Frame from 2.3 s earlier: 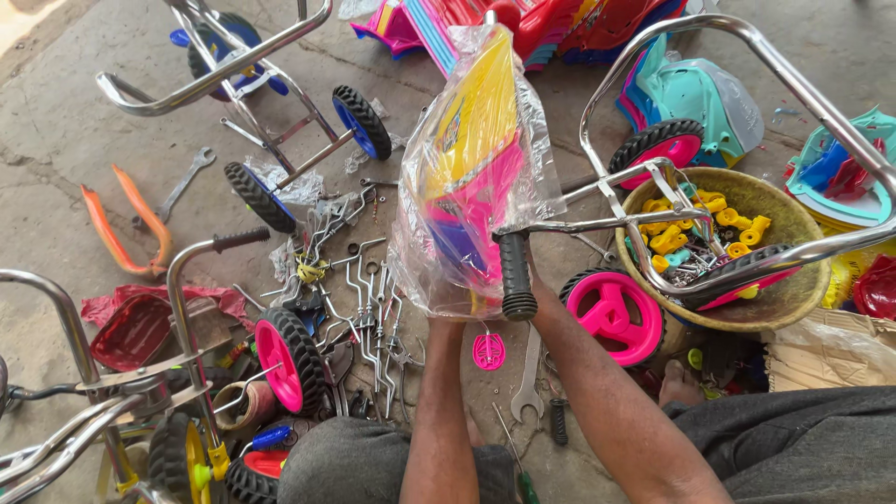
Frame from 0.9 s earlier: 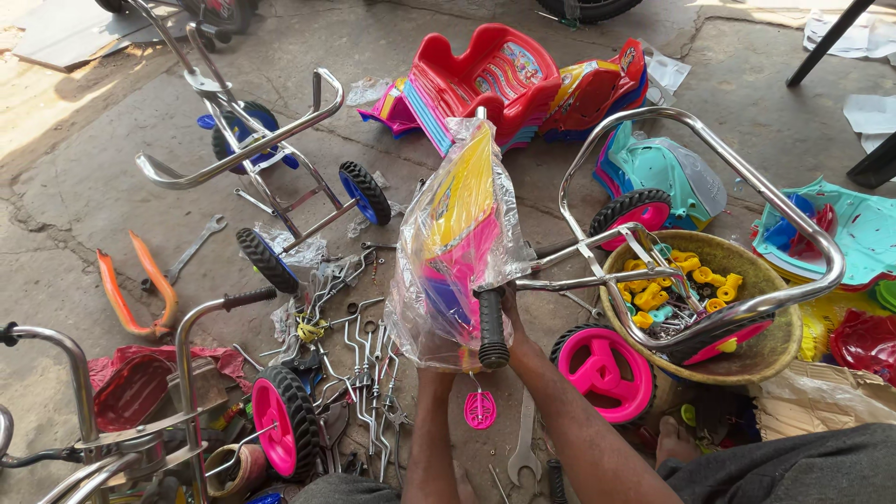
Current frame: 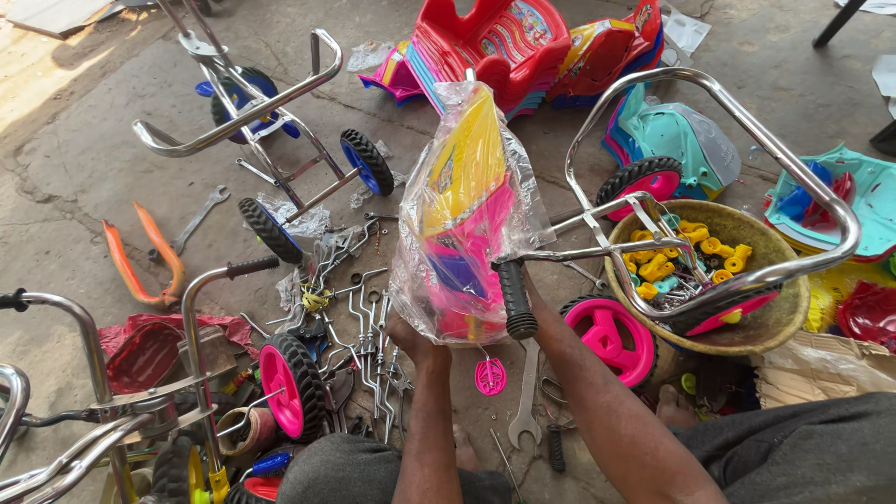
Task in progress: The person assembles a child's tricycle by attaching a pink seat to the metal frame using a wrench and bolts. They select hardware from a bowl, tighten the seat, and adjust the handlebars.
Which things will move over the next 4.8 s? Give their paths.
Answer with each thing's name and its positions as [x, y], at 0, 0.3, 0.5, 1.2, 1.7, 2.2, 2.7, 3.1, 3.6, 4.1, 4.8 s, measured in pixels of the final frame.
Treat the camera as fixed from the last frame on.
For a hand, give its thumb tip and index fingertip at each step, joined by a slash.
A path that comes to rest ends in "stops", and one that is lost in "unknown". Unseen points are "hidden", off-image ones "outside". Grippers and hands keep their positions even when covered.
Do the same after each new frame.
chrome tricycle with pink wheels and plastic-wrapped pink and yellow front panel: [504, 252] [493, 239] [496, 243] [490, 247] [480, 250] [479, 255] [481, 252] [488, 261] [492, 255] [489, 259] [491, 267]
left hand: [417, 291]/[420, 286] [495, 320]/[506, 328] [510, 340]/[518, 344] [505, 338]/[504, 348] [491, 329]/[483, 334] [503, 336]/[491, 342] [484, 312]/[469, 298] [416, 297]/[414, 283] [440, 298]/[443, 280] [446, 280]/[438, 262] [453, 282]/[429, 264]
right hand: [480, 280]/[477, 272] [515, 318]/[516, 309] [517, 345]/[510, 334] [512, 354]/[511, 343] [515, 361]/[513, 352] [504, 358]/[495, 351] [506, 292]/[502, 286] [492, 291]/[494, 285] [487, 292]/[482, 287] [488, 292]/[487, 288] [475, 298]/[470, 294]

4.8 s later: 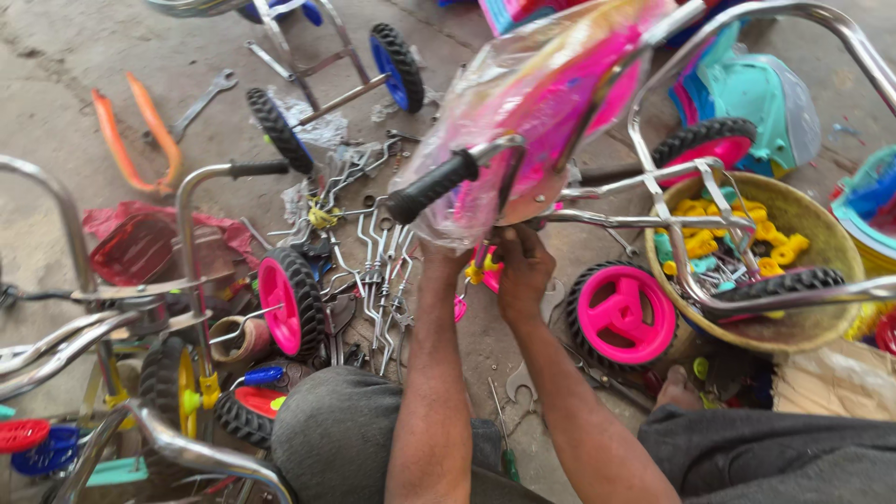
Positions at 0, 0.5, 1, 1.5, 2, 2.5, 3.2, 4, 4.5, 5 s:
chrome tricycle with pink wheels and plastic-wrapped pink and yellow front panel: [532, 199] [539, 191] [537, 191] [535, 190] [535, 191] [536, 191] [528, 184] [572, 153] [607, 135] [626, 117]
left hand: [485, 209]/[461, 184] [491, 207]/[465, 188] [489, 211]/[464, 201] [490, 213]/[463, 195] [496, 216]/[465, 196] [493, 216]/[464, 196] [480, 208]/[465, 201] [501, 212]/[482, 164] [542, 163]/[510, 122] [552, 164]/[532, 113]
right hand: [507, 232]/[502, 226] [512, 226]/[503, 233] [514, 223]/[506, 227] [509, 227]/[506, 224] [509, 225]/[505, 224] [508, 221]/[505, 228] [494, 218]/[487, 218] [538, 179]/[528, 193] [565, 159]/[560, 150] [583, 142]/[566, 139]

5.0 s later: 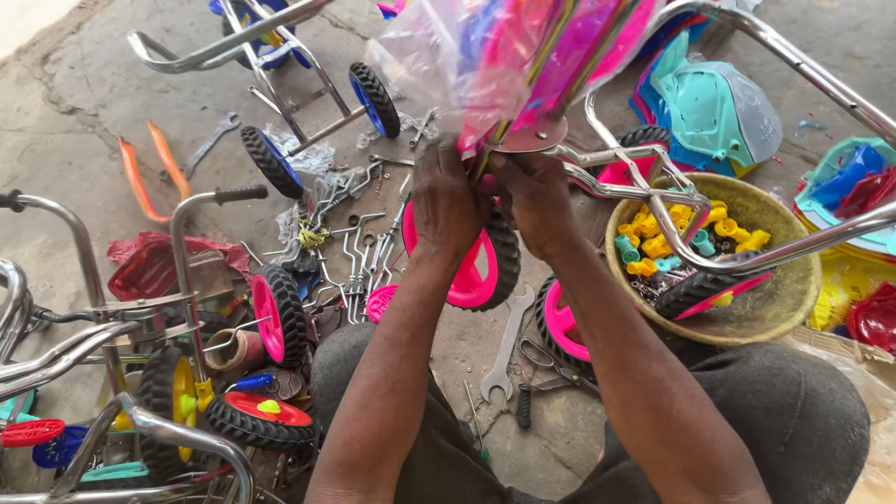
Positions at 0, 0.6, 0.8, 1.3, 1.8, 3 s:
left hand: [480, 176]/[453, 135] [490, 175]/[476, 147] [490, 169]/[476, 138] [494, 172]/[475, 123] [485, 166]/[472, 127] [494, 175]/[473, 159]

